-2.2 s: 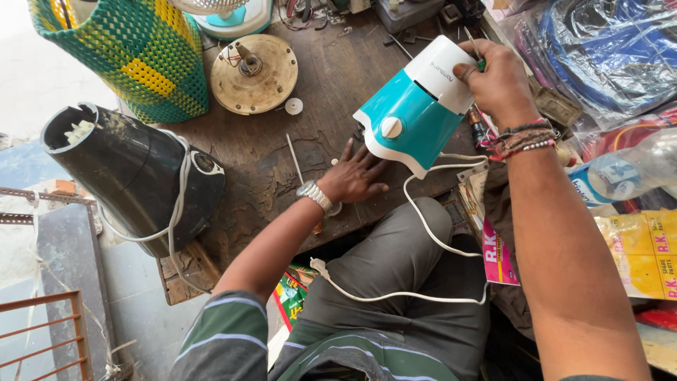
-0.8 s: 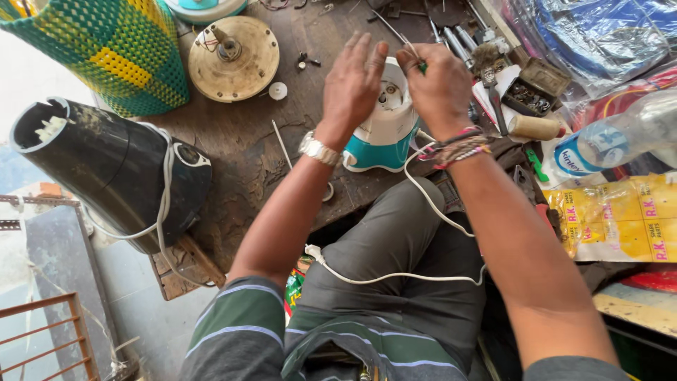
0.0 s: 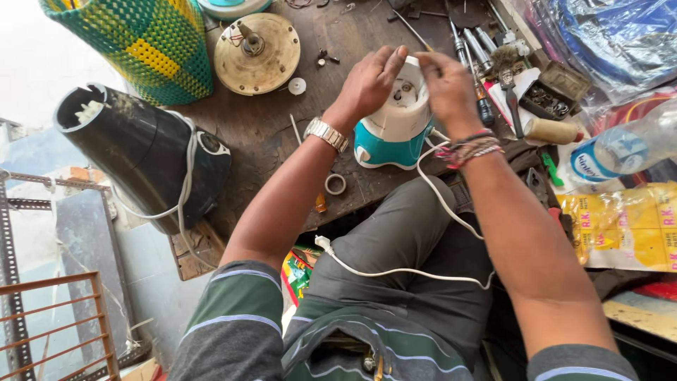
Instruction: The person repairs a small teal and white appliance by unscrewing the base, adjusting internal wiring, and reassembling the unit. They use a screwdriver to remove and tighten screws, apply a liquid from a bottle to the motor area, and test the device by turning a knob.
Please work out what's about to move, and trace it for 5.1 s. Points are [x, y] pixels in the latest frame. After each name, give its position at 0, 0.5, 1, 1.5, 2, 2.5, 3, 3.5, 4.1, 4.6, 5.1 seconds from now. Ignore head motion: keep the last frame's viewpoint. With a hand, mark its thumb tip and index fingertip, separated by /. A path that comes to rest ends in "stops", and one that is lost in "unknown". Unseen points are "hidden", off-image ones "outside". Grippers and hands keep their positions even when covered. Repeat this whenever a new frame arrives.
small green screwdriver: [429, 51] [464, 107] [437, 113] stops
left hand: [402, 53]/[400, 53] [441, 102]/[426, 58] [391, 74]/[384, 32] [334, 151]/[338, 143] [364, 70]/[361, 65] [407, 77]/[405, 82] [399, 70]/[401, 68] [398, 84]/[407, 34] [402, 91]/[405, 68] [398, 85]/[402, 67] [399, 84]/[400, 70]
right hand: [422, 56]/[423, 56] [458, 114]/[459, 99] [394, 168]/[404, 159] [356, 209]/[354, 201] [358, 207]/[357, 197] [358, 208]/[358, 198] [356, 209]/[357, 200] [356, 209]/[356, 199] [356, 209]/[356, 200] stops

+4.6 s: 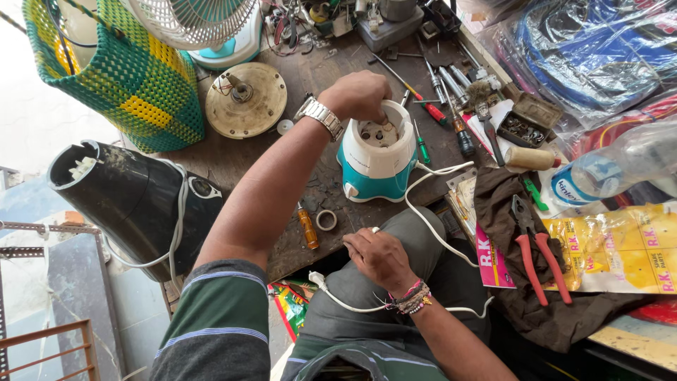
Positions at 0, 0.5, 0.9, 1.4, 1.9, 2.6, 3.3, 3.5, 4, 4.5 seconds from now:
left hand: [381, 124]/[384, 107] [382, 123]/[382, 110] [383, 125]/[383, 106] [314, 97]/[315, 98] [310, 103]/[309, 105] [332, 102]/[331, 105] [364, 129]/[366, 125] stops

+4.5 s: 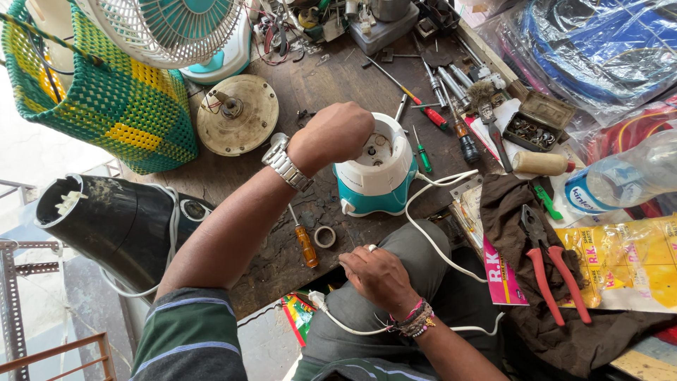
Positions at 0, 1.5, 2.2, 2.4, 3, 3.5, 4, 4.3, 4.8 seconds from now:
teal and white mixer base: [376, 165] [376, 165] [377, 165] [378, 165] [389, 146] [417, 114] [363, 134] [340, 160] [352, 170]
left hand: [355, 142]/[359, 140] [361, 156]/[336, 155] [360, 192]/[355, 155] [365, 195]/[350, 162] [404, 159]/[380, 124] [453, 82]/[426, 36] [359, 128]/[347, 93] [319, 177]/[303, 147] [340, 203]/[321, 168]
right hand: [345, 270]/[344, 258] [345, 268]/[344, 259] [344, 271]/[344, 260] [345, 270]/[345, 261] [346, 261]/[349, 255] [364, 205]/[372, 175] [348, 234]/[346, 224] [429, 129]/[429, 122] [397, 153]/[399, 147]

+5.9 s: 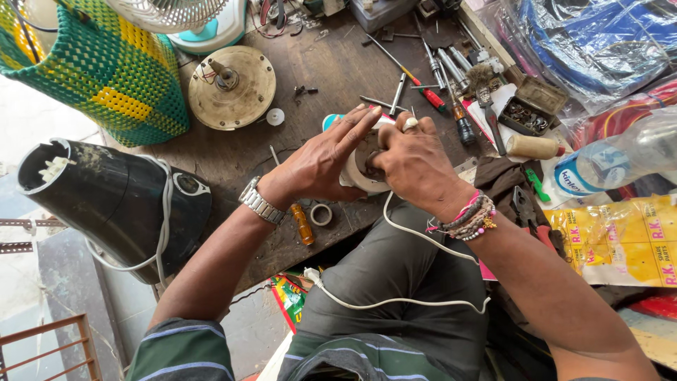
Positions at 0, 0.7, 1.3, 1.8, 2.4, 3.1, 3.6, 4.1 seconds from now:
beige oil bottle with red nozzle: [534, 147] [534, 147] [534, 147] [534, 147] [557, 140] [480, 108] [386, 137] [391, 135]
left hand: [361, 198]/[375, 108] [365, 195]/[372, 106] [363, 196]/[373, 108] [362, 195]/[371, 105] [364, 166]/[343, 90] [366, 173]/[343, 100] stops
right hand: [384, 167]/[377, 170] [374, 159]/[373, 157] [382, 177]/[385, 176] [388, 173]/[381, 177] [503, 146]/[510, 117] [465, 127]/[502, 94] [381, 150]/[406, 114] [386, 147]/[412, 114]

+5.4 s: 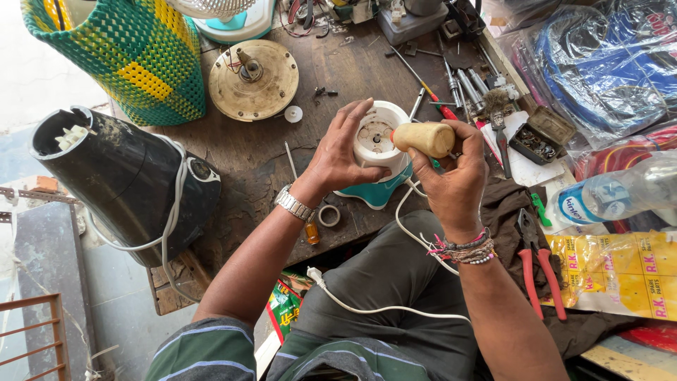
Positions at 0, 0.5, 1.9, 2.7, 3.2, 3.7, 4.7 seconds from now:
teal and white mixer base: [377, 152] [384, 149] [397, 146] [377, 153] stops
beige oil bottle with red nozzle: [423, 139] [457, 149] stops
small white plastic disc: [293, 114] [293, 114] [293, 114] [294, 111] [310, 134] [312, 128] [392, 132]
left hand: [381, 176]/[371, 101] [383, 171]/[371, 97] [388, 170]/[375, 95] [305, 126]/[291, 109] [310, 145]/[303, 134] [317, 138]/[308, 110] [388, 152]/[391, 103]
right hand: [411, 149]/[445, 121] [455, 163]/[477, 151] [517, 155]/[534, 140] [416, 187]/[425, 176] [414, 192]/[420, 182] [409, 194]/[412, 187] [411, 121]/[396, 131]

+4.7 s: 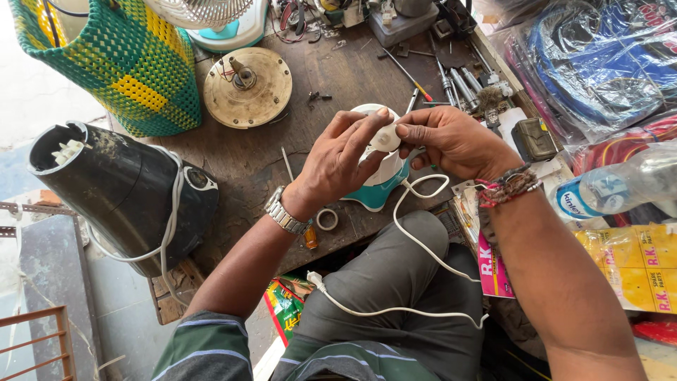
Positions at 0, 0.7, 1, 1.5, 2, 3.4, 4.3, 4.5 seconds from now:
teal and white mixer base: [377, 164] [377, 164] [366, 158] [367, 160] [370, 155] [379, 150] stops
small white plastic disc: [386, 138] [368, 133] [367, 135] [365, 137] [375, 137] stops
thick steel socket tool: [471, 79] [471, 79] [471, 79] [471, 79] [471, 79] [478, 83] [406, 84] [388, 87]
left hand: [383, 156]/[382, 109] [334, 149]/[310, 106] [339, 146]/[336, 120] [363, 146]/[367, 122] [335, 164]/[317, 138] [403, 161]/[370, 118] stops
right hand: [404, 126]/[391, 135] [378, 144]/[374, 127] [382, 149]/[375, 136] [385, 137]/[373, 138] [411, 161]/[406, 153] [477, 92]/[488, 82] [390, 89]/[408, 59] [383, 99]/[380, 64]

